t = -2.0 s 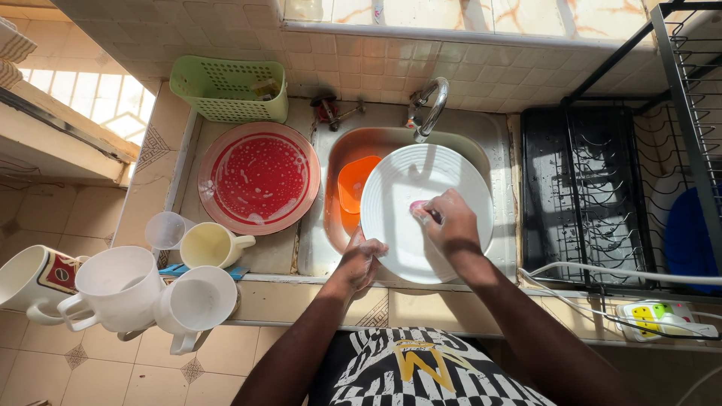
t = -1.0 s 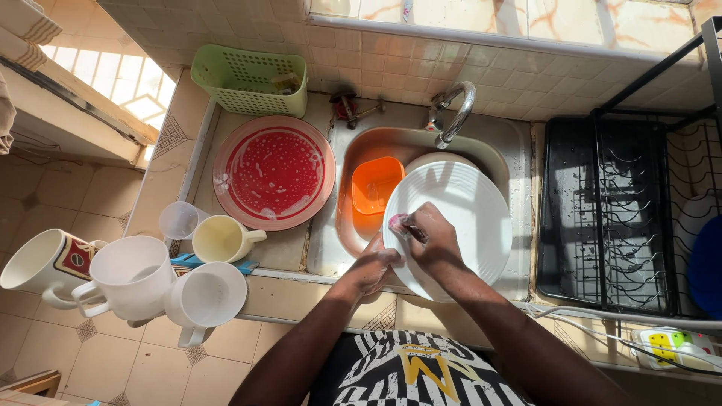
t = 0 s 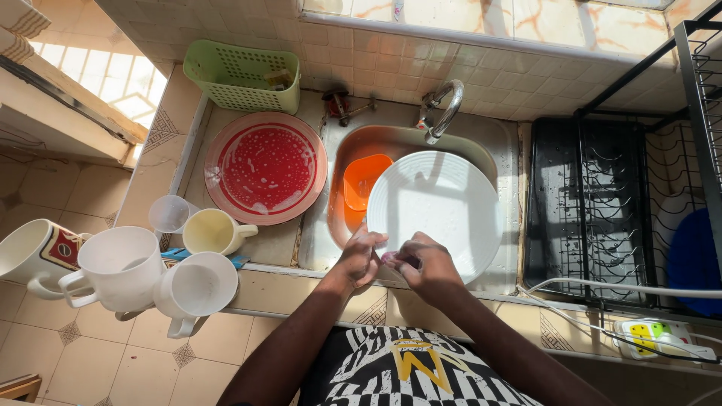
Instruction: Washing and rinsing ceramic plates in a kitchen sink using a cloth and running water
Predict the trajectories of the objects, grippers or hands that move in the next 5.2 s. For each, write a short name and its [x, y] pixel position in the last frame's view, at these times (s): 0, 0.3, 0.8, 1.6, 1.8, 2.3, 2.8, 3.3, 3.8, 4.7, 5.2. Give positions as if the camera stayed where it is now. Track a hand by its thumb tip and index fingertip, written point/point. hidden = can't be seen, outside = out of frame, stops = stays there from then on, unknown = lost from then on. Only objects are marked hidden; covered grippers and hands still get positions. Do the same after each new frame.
white ribbed ceramic plate: [434, 218] [428, 219] [447, 243] [415, 208] [416, 206] [439, 215] [456, 224] [418, 245] [431, 229] [415, 214] [417, 220]
pink dishcloth: [391, 259] [442, 256] [408, 188] [463, 219] [463, 225] [490, 239] [518, 245] hidden hidden [487, 232] [475, 226]
left hand: [384, 242]/[380, 229] [385, 248]/[381, 220] [397, 260]/[400, 227] [387, 239]/[378, 208] [385, 237]/[377, 209] [392, 226]/[388, 215] [369, 215]/[402, 211] [380, 235]/[388, 218] [365, 218]/[384, 210] [369, 219]/[369, 207] [374, 219]/[375, 207]
right hand: [394, 266]/[398, 262] [444, 263]/[450, 261] [408, 193]/[415, 188] [462, 216]/[477, 202] [462, 225]/[481, 212] [490, 229]/[502, 219] [527, 235]/[530, 231] [486, 266]/[482, 248] [499, 257]/[488, 248] [492, 222]/[490, 213] [485, 214]/[483, 207]

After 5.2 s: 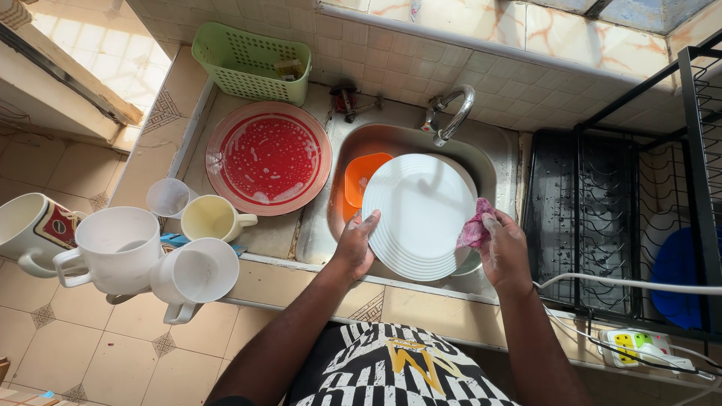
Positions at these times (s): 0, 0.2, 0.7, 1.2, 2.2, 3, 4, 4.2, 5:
pink dishcloth: [476, 227] [501, 200] [421, 213] [446, 184] hidden hidden hidden hidden hidden
right hand: [487, 215]/[485, 208] [500, 204]/[504, 200] [444, 214]/[442, 204] [443, 179]/[464, 159] [374, 190]/[368, 166] [446, 160]/[443, 154] [413, 161]/[413, 148] [394, 167]/[391, 146] [441, 167]/[441, 161]

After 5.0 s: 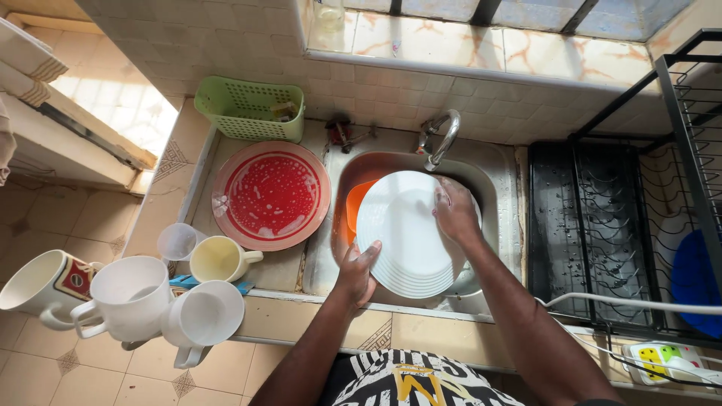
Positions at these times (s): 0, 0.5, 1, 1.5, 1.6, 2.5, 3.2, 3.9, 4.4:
white ribbed ceramic plate: [413, 235] [416, 258] [411, 246] [405, 238] [404, 236] [411, 247] [412, 245] [413, 239] [418, 243]
left hand: [378, 246]/[378, 230] [376, 237]/[381, 218] [376, 247]/[374, 228] [375, 248]/[371, 231] [372, 246]/[366, 227] [371, 246]/[360, 222] [387, 256]/[382, 238] [384, 257]/[379, 237] [376, 254]/[376, 242]
right hand: [436, 189]/[437, 182] [375, 211]/[370, 208] [405, 193]/[402, 178] [400, 183]/[394, 171] [416, 185]/[423, 171] [391, 215]/[392, 191] [411, 185]/[403, 176] [426, 179]/[425, 175] [443, 192]/[439, 188]

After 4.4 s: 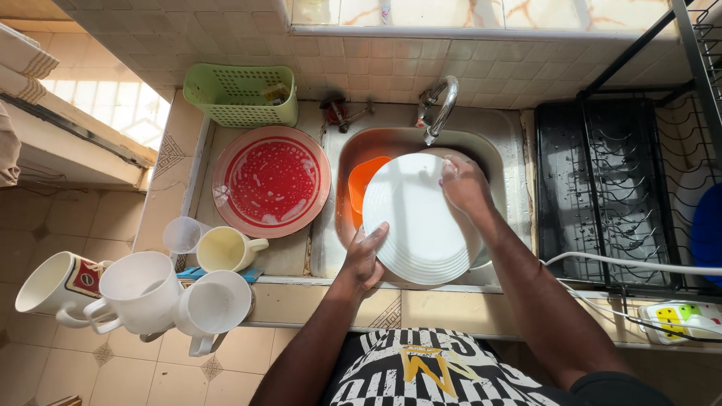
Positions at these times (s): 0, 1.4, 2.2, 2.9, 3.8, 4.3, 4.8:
white ribbed ceramic plate: [422, 219] [415, 215] [411, 204] [415, 212] [406, 207] [417, 215] [417, 217]
left hand: [380, 233]/[379, 221] [379, 220]/[381, 211] [358, 213]/[371, 199] [361, 213]/[377, 204] [360, 208]/[383, 198] [365, 209]/[390, 206] [371, 209]/[392, 208]
right hand: [446, 164]/[442, 160] [380, 184]/[373, 161] [440, 206]/[440, 175] [387, 155]/[388, 141] [388, 238]/[382, 207] [390, 161]/[388, 145] [379, 192]/[367, 170]

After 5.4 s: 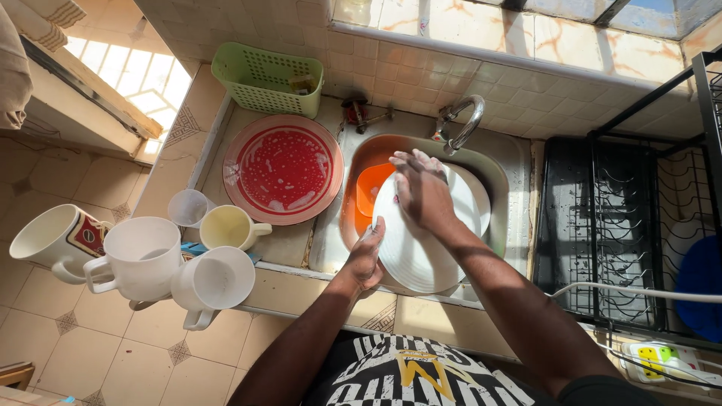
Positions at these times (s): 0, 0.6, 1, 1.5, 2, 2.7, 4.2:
white ribbed ceramic plate: [426, 228] [426, 229] [423, 230] [420, 224] [404, 208] [413, 209] [421, 221]
pink dishcloth: hidden hidden hidden hidden [449, 221] hidden [430, 178]
left hand: [379, 214]/[396, 216] [378, 210]/[401, 214] [376, 210]/[400, 212] [361, 214]/[385, 212] [344, 207]/[365, 196] [358, 206]/[385, 201] [377, 220]/[378, 207]
right hand: [399, 178]/[392, 162] [385, 188]/[381, 176] [392, 189]/[386, 169] [387, 168]/[389, 161] [454, 203]/[444, 193] [380, 236]/[377, 205] [427, 167]/[427, 163]

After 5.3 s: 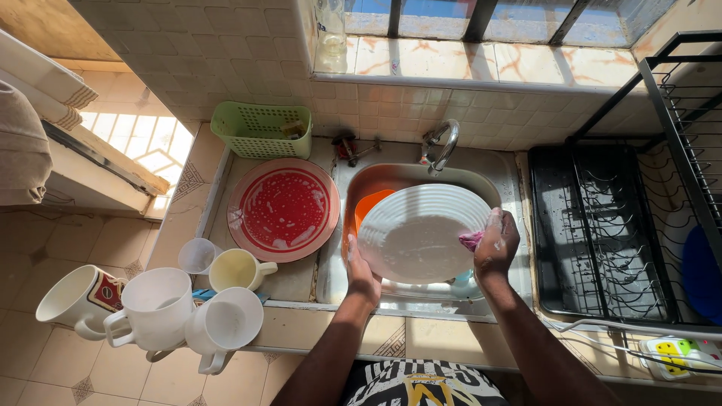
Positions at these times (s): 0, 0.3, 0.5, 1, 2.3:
white ribbed ceramic plate: [425, 233] [437, 252] [438, 243] [422, 217] [419, 222]
pink dishcloth: [473, 239] [491, 225] [498, 221] [492, 217] [455, 220]
left hand: [346, 234]/[366, 228] [355, 235]/[385, 227] [371, 240]/[377, 229] [381, 256]/[364, 235] [391, 266]/[390, 262]
right hand: [497, 210]/[484, 224] [512, 209]/[497, 224] [508, 210]/[490, 213] [478, 215]/[483, 185] [443, 236]/[446, 225]

